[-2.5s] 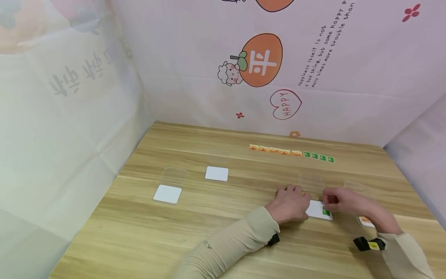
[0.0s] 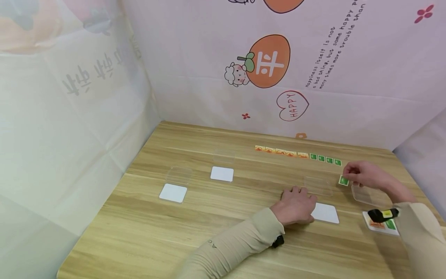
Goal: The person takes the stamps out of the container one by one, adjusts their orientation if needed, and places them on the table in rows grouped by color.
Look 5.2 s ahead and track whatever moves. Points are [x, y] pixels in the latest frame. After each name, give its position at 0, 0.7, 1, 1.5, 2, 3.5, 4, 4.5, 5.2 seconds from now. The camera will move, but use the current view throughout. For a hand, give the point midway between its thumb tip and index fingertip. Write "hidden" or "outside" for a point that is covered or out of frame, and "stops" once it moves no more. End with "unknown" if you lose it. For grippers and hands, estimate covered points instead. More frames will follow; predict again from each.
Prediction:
green stamp: [344, 181] [345, 175] [345, 174] [347, 172] [348, 170] hidden [346, 164] stops
right hand: [348, 177] [350, 172] [351, 170] [353, 168] [355, 167] unknown

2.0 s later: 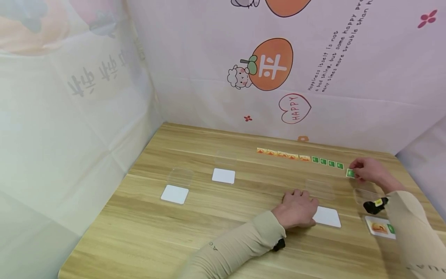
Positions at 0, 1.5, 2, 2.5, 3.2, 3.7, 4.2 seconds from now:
left hand: [320, 216] [319, 215] [319, 216] [319, 216] [321, 214] [327, 215] [335, 217]

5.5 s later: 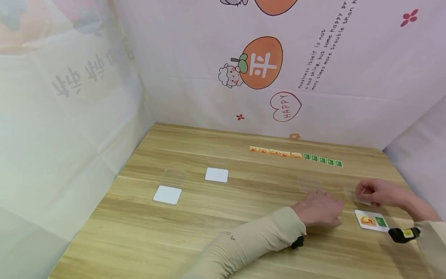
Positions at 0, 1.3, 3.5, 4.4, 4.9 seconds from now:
left hand: [343, 219] [356, 215] [365, 222] stops
right hand: [363, 198] [372, 215] [371, 219] [374, 219] [378, 218]

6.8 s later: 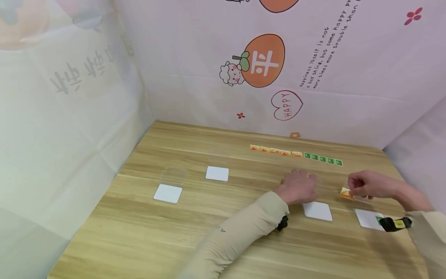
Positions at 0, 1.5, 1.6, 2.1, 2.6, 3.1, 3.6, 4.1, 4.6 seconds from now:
orange and yellow stamp: [348, 194] [319, 178] [317, 177] [311, 173] [302, 169] [293, 164] [284, 158] [277, 155] [268, 154]
left hand: [320, 189] [295, 181] [293, 180] [283, 177] [279, 175] [274, 174] [264, 172] [255, 171] [247, 169]
right hand: [355, 192] [327, 178] [325, 177] [319, 173] [309, 168] [300, 162] [292, 157] [286, 155] [277, 153]

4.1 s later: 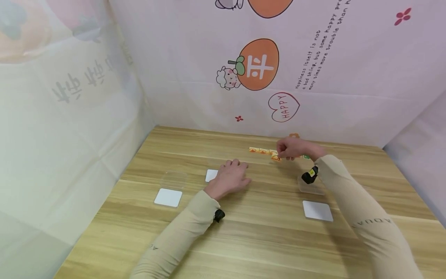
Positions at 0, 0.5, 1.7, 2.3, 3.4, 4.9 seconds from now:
orange and yellow stamp: [275, 157] [267, 156] [253, 152] [247, 150] [242, 148] [243, 148]
left hand: [253, 173] [246, 171] [222, 167] [216, 165] [215, 164] [225, 161]
right hand: [284, 156] [275, 154] [260, 152] [253, 149] [247, 146] [252, 144]

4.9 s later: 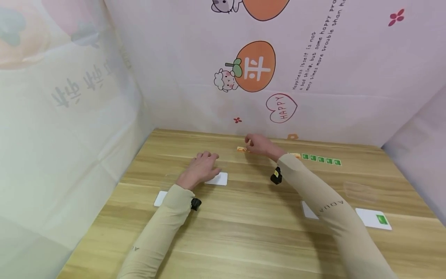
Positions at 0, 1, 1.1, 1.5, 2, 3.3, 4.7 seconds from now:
left hand: [224, 163] [243, 161] [245, 160] [252, 161] [262, 162] [287, 171] [326, 198]
right hand: [250, 145] [265, 150] [267, 151] [277, 153] [290, 158] [326, 172] [358, 197]

